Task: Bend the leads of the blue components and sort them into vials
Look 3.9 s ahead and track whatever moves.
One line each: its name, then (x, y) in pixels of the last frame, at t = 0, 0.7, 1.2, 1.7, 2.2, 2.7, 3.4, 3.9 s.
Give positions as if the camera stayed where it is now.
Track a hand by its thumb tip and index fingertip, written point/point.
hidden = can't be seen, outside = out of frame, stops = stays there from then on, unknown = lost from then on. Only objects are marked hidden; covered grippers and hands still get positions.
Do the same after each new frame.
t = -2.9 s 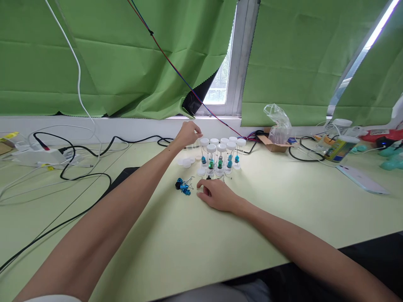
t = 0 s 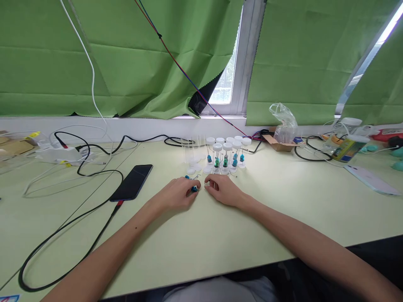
blue component with wire leads: (195, 189) (197, 185) (199, 186) (201, 188) (204, 189) (204, 186) stops
left hand: (196, 192)/(199, 194) (198, 187)/(199, 191) (205, 184)/(205, 187) (205, 184)/(205, 188) (194, 176)/(194, 177) (198, 183)/(200, 180) (199, 185)/(201, 190) (198, 185)/(198, 190)
right hand: (207, 187)/(205, 185) (207, 187)/(205, 185) (209, 178)/(208, 184) (210, 177)/(208, 180) (204, 184)/(204, 184) (205, 189)/(202, 188) stops

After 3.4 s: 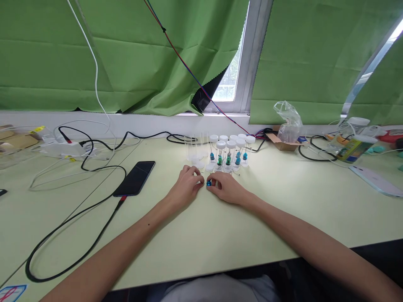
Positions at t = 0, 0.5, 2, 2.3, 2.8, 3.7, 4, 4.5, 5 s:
left hand: (202, 182)/(204, 187) (201, 182)/(201, 187) (199, 181)/(201, 185) (201, 181)/(203, 185) (202, 179)/(204, 183) (203, 167)/(204, 170) stops

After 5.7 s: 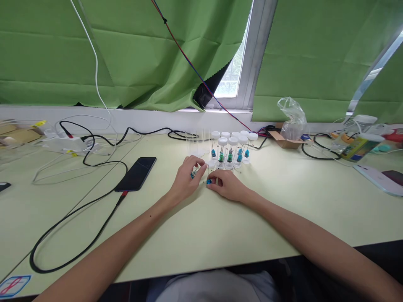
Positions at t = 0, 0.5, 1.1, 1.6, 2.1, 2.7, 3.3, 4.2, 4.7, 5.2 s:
blue component with wire leads: (209, 181) (210, 174) (210, 174) (209, 175) (208, 175) (199, 167) (201, 168) (202, 169) (205, 172) (208, 174)
left hand: (205, 166)/(205, 168) (206, 172)/(206, 175) (208, 181)/(210, 173) (211, 181)/(212, 177) (207, 179)/(208, 176) (202, 170)/(199, 166) (204, 171)/(201, 167) (208, 173)/(202, 168) (211, 175)/(206, 171) (215, 178)/(211, 173)
right hand: (209, 185)/(209, 184) (210, 178)/(210, 179) (210, 177)/(211, 178) (207, 180)/(208, 180) (206, 180)/(207, 178) (205, 182)/(202, 180) (207, 182)/(207, 184) (211, 166)/(213, 173) stops

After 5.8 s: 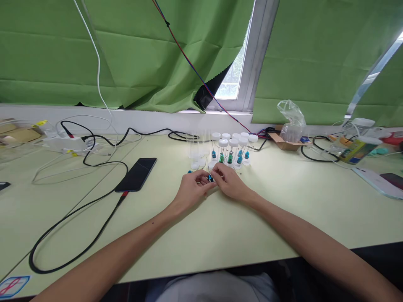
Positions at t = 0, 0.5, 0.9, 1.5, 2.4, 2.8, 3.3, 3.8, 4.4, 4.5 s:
blue component with wire leads: (210, 178) (210, 179) (210, 180) (211, 181) (205, 172) (202, 170) stops
left hand: (217, 182)/(214, 181) (216, 185)/(214, 183) (217, 185)/(214, 184) (220, 186)/(215, 185) (214, 177)/(206, 175) (211, 174)/(203, 172) stops
right hand: (212, 172)/(216, 178) (212, 174)/(216, 180) (211, 175)/(216, 180) (208, 174)/(215, 180) (218, 166)/(217, 169) (224, 166)/(220, 166) (226, 172)/(221, 175) (226, 168)/(226, 173) (237, 171)/(233, 173) (237, 172)/(232, 172)

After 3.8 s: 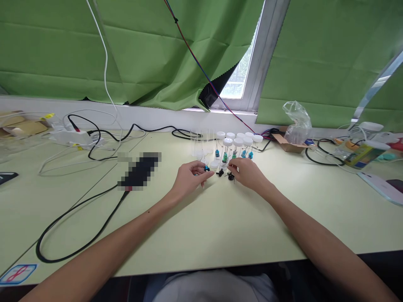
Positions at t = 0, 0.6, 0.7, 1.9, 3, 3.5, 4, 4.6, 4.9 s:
blue component with wire leads: (207, 169) (206, 169) (206, 169) (206, 168) (201, 159) (201, 162) (202, 163) stops
left hand: (215, 172)/(208, 171) (214, 172)/(207, 171) (215, 172)/(208, 171) (214, 172)/(207, 170) (209, 167)/(201, 161) (209, 168)/(202, 163) (209, 168)/(203, 165) stops
right hand: (230, 166)/(230, 172) (240, 171)/(237, 173) (240, 172)/(236, 171) (237, 176)/(229, 173) (202, 185)/(199, 172) (203, 183)/(198, 174) (204, 177)/(202, 178) (213, 177)/(208, 177) (212, 176)/(209, 178)

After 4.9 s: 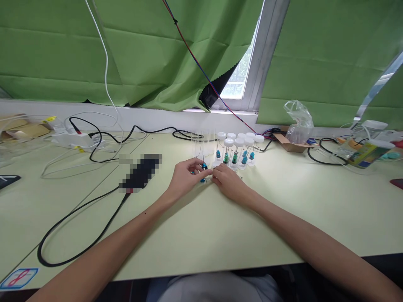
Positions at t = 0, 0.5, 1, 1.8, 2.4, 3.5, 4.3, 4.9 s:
right hand: (213, 177)/(210, 179) (215, 174)/(212, 177) (218, 170)/(213, 170) (221, 166)/(216, 164) (216, 168)/(215, 168) (217, 167)/(219, 172) (216, 169)/(211, 170) (220, 165)/(215, 169)

